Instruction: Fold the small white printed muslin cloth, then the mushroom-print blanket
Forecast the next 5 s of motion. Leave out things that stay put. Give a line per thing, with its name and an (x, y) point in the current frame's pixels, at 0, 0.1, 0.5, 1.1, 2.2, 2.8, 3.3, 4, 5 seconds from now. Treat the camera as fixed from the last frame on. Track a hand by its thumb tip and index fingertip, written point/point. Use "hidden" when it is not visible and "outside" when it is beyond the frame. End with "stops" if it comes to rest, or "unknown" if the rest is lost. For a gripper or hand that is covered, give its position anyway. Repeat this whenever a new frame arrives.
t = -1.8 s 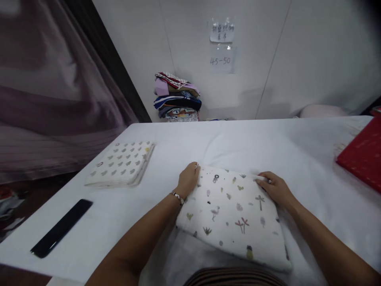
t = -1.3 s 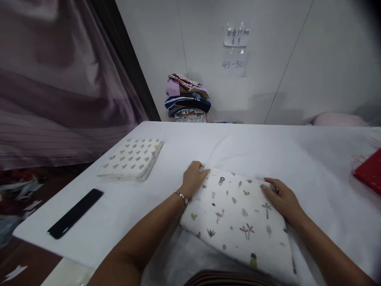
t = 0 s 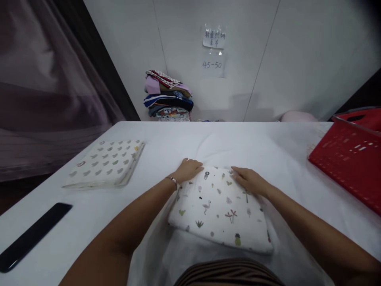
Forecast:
white muslin cloth with tropical print: (218, 206) (218, 206) (219, 207) (220, 212) (218, 189) (219, 189) (219, 191) stops
left hand: (203, 169)/(203, 168) (203, 170)/(203, 168) (202, 172)/(203, 170) (193, 175)/(196, 173) (199, 217)/(199, 206) (190, 210)/(189, 211) (188, 215)/(190, 215) (195, 218)/(197, 209) (185, 214)/(186, 218)
right hand: (234, 178)/(229, 171) (233, 178)/(229, 171) (234, 182)/(233, 176) (244, 186)/(233, 169) (249, 213)/(237, 201) (236, 208)/(230, 204) (241, 211)/(232, 204) (269, 204)/(262, 196) (260, 205)/(270, 214)

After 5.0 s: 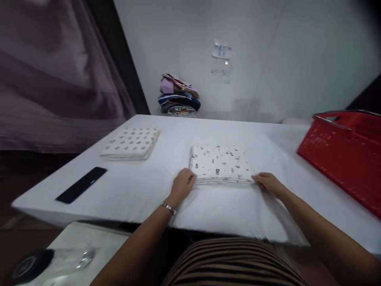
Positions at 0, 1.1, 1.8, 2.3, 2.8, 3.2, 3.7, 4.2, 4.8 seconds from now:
left hand: (194, 176)/(194, 179) (192, 178)/(190, 180) (191, 180)/(191, 180) (192, 179)/(191, 180) (189, 178)/(190, 180) (188, 179)/(189, 177) (191, 180)/(189, 177) (191, 181)/(189, 178) (189, 183)/(192, 183)
right hand: (250, 176)/(257, 183) (207, 159)/(205, 151) (191, 155)/(191, 148) (189, 158)/(190, 150) (197, 159)/(196, 153) (201, 179)/(198, 176) (193, 176)/(192, 179) (194, 176)/(193, 179) (194, 180)/(191, 180)

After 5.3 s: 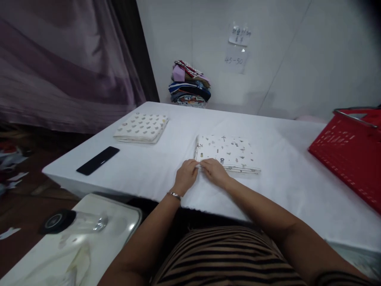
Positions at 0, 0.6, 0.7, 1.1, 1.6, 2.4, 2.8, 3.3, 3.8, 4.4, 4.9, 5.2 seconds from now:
left hand: (196, 169)/(200, 164) (202, 168)/(205, 163) (204, 167)/(207, 164) (205, 165)/(206, 167) (206, 166)/(207, 168) (206, 167)/(206, 169) (206, 167)/(206, 168) (205, 167)/(206, 167) (205, 169)/(206, 168) (198, 168)/(204, 166) (197, 167)/(204, 166) (196, 166)/(204, 163)
right hand: (203, 168)/(199, 166) (236, 166)/(230, 164) (232, 165)/(227, 164) (229, 164)/(225, 164) (231, 167)/(226, 167) (239, 169)/(233, 168) (264, 169)/(258, 168) (255, 166)/(250, 167) (257, 173)/(252, 169) (256, 173)/(250, 168) (256, 173)/(249, 166) (258, 171)/(250, 162)

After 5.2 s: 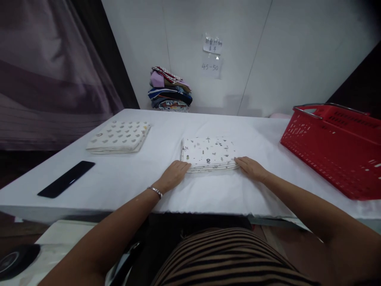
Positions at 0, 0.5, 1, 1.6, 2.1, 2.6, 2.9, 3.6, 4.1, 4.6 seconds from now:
white muslin cloth with tropical print: (209, 153) (210, 151) (209, 152) (210, 150) (220, 148) (239, 168) (225, 172) (221, 167) stops
left hand: (182, 170)/(191, 166) (180, 161)/(187, 151) (191, 176)/(193, 164) (202, 169)/(204, 157) (189, 157)/(194, 145) (203, 155)/(202, 147) (196, 160)/(193, 154) (189, 158)/(187, 154) (191, 158)/(189, 155) (188, 152)/(190, 157)
right hand: (241, 166)/(233, 159) (243, 154)/(236, 146) (243, 160)/(237, 152) (243, 150)/(236, 145) (253, 142)/(248, 137) (253, 126)/(252, 124) (233, 138)/(232, 137) (194, 164)/(197, 164) (193, 160)/(195, 163) (189, 161)/(192, 164)

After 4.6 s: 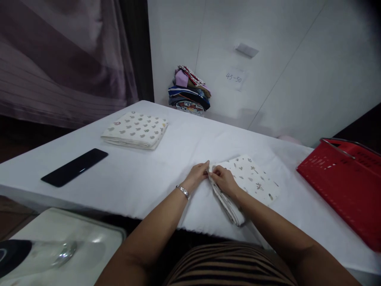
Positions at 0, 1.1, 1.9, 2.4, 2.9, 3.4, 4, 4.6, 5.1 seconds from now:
white muslin cloth with tropical print: (244, 185) (241, 186) (233, 187) (236, 189) (239, 185) (249, 129) (225, 167) stops
left hand: (212, 163)/(211, 168) (210, 167)/(206, 163) (208, 168)/(205, 161) (207, 168)/(205, 161) (209, 169)/(204, 158) (216, 129)/(220, 103) (196, 187)/(207, 175) (214, 179)/(214, 180) (213, 180)/(213, 182)
right hand: (211, 173)/(212, 176) (244, 182)/(238, 176) (241, 161)/(243, 157) (243, 160)/(243, 159) (253, 156)/(249, 154) (285, 129)/(283, 116) (253, 184)/(247, 176) (247, 179)/(241, 178) (249, 182)/(243, 182)

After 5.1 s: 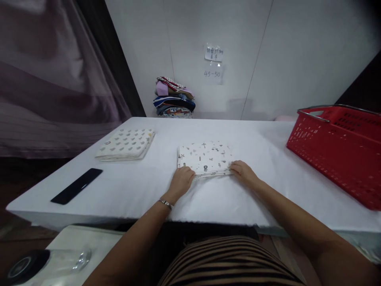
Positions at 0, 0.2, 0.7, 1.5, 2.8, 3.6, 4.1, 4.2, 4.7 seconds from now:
left hand: (194, 174)/(196, 176) (195, 175)/(196, 176) (194, 174)/(196, 176) (193, 179)/(194, 180) (184, 165)/(180, 169) (180, 162)/(180, 165) (179, 160)/(178, 163) (180, 160)/(178, 159) (188, 163)/(187, 157)
right hand: (230, 169)/(226, 170) (230, 171)/(226, 170) (231, 168)/(227, 169) (236, 173)/(230, 169) (206, 172)/(204, 164) (207, 172)/(204, 165) (206, 172)/(204, 164) (206, 172)/(203, 164) (207, 161)/(206, 154)

